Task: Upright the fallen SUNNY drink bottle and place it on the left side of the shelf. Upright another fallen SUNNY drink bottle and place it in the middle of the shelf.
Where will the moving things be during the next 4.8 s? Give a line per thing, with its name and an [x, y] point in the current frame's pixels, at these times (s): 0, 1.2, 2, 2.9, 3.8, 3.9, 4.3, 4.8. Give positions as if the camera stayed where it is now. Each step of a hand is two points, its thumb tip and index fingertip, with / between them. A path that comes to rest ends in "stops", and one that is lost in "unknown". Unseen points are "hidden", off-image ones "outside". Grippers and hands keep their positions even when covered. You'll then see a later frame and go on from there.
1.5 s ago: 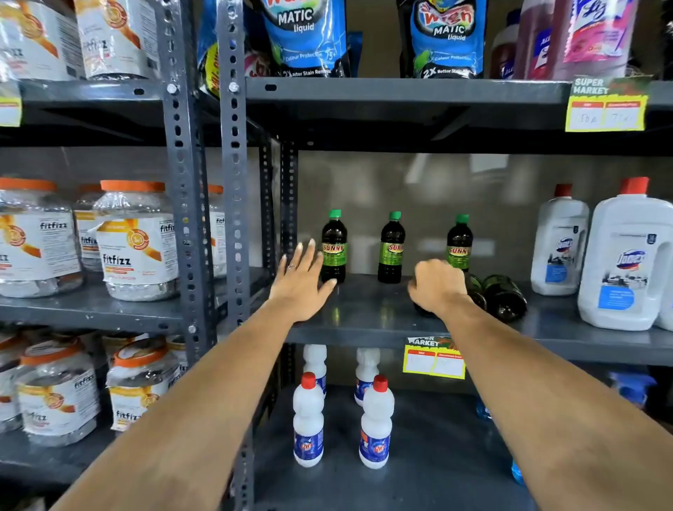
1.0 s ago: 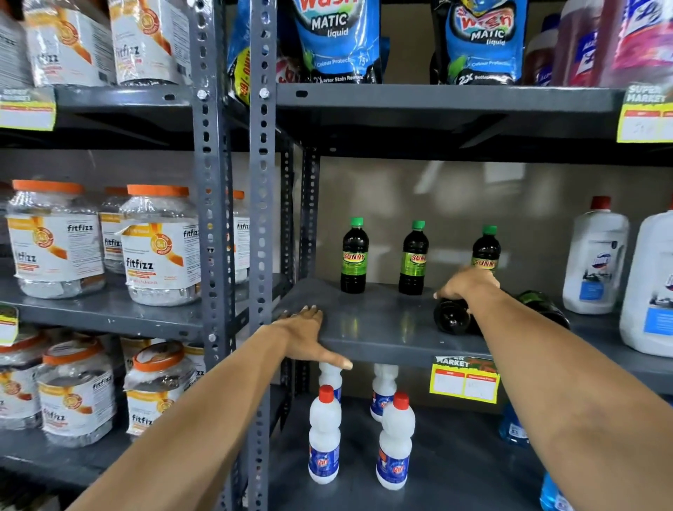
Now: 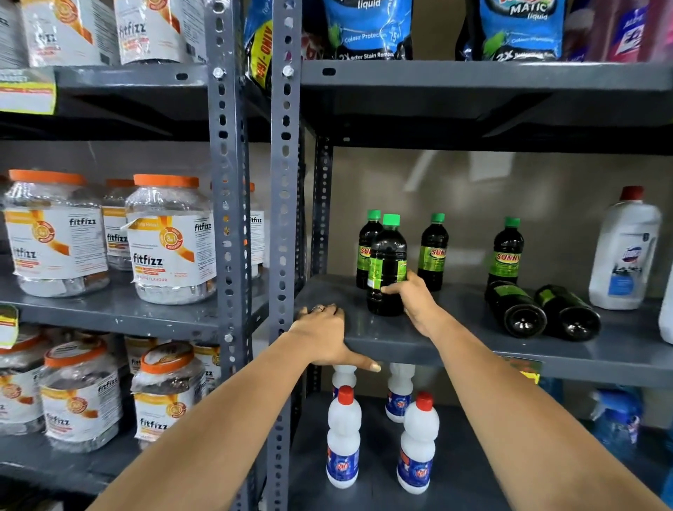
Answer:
dark SUNNY bottle with green cap: [387, 268] [375, 267] stops
dark SUNNY bottle with green cap: [514, 308] [514, 308] [511, 310] [474, 271] [448, 271] stops
left hand: [376, 368]/[342, 306] [376, 367]/[342, 309] [420, 366]/[389, 315] [442, 371]/[408, 311] [441, 365]/[408, 310] stops
right hand: [378, 294]/[385, 276] [369, 296]/[382, 277] [497, 263]/[508, 261] [468, 276]/[480, 293] [444, 295]/[461, 274] [450, 298]/[460, 274] [440, 298]/[458, 273] [438, 298]/[458, 276]

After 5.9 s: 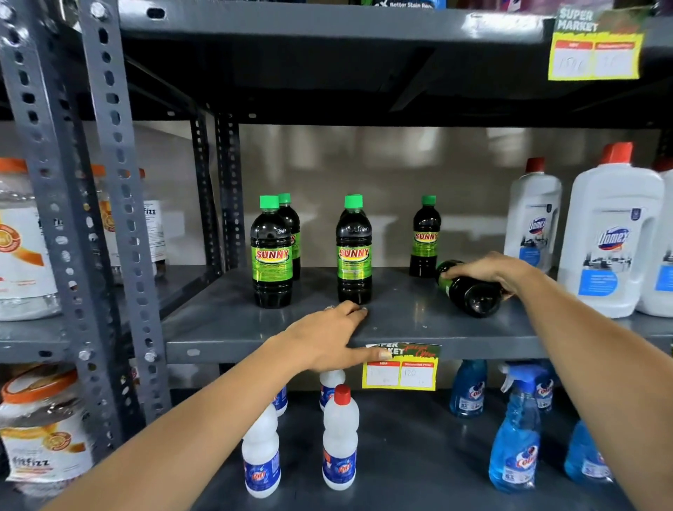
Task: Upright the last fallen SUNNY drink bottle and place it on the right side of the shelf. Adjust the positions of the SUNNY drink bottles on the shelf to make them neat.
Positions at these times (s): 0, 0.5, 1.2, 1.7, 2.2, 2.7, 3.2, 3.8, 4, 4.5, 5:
dark SUNNY bottle with green cap: [468, 288] [452, 251] [448, 254] [447, 254] [444, 252] [443, 253] [443, 253] [457, 261] stops
left hand: [386, 353]/[366, 304] [387, 347]/[366, 304] [387, 350]/[362, 305] [387, 349]/[362, 304] [386, 349]/[362, 304] [377, 302]/[340, 288] [374, 291]/[348, 277] [376, 307]/[348, 286] [377, 308]/[352, 287] [352, 325]/[313, 279] [268, 363]/[231, 303]
right hand: [442, 278]/[471, 280] [441, 253]/[456, 252] [433, 274]/[457, 254] [439, 277]/[450, 258] [428, 279]/[454, 256] [431, 280]/[450, 259] [432, 279]/[452, 259] [444, 290]/[465, 266] [444, 290]/[465, 266] [472, 268]/[505, 247] [289, 275]/[289, 260]

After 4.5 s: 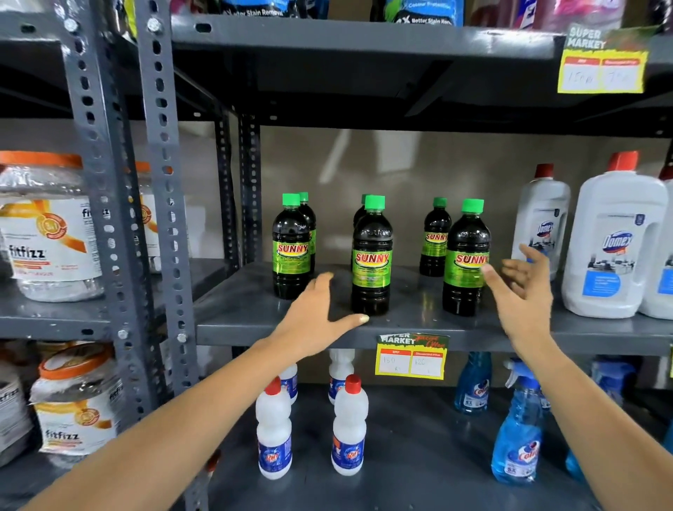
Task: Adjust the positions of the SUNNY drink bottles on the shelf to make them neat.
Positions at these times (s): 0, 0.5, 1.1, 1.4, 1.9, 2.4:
dark SUNNY bottle with green cap: [291, 249] [291, 249] [289, 249] [280, 253] stops
left hand: [367, 315]/[330, 272] [290, 346]/[253, 293] stops
right hand: [481, 266]/[513, 247] [314, 266]/[314, 252] [270, 284]/[295, 267] [262, 288]/[289, 267] [261, 291]/[288, 268] [268, 293]/[297, 268]

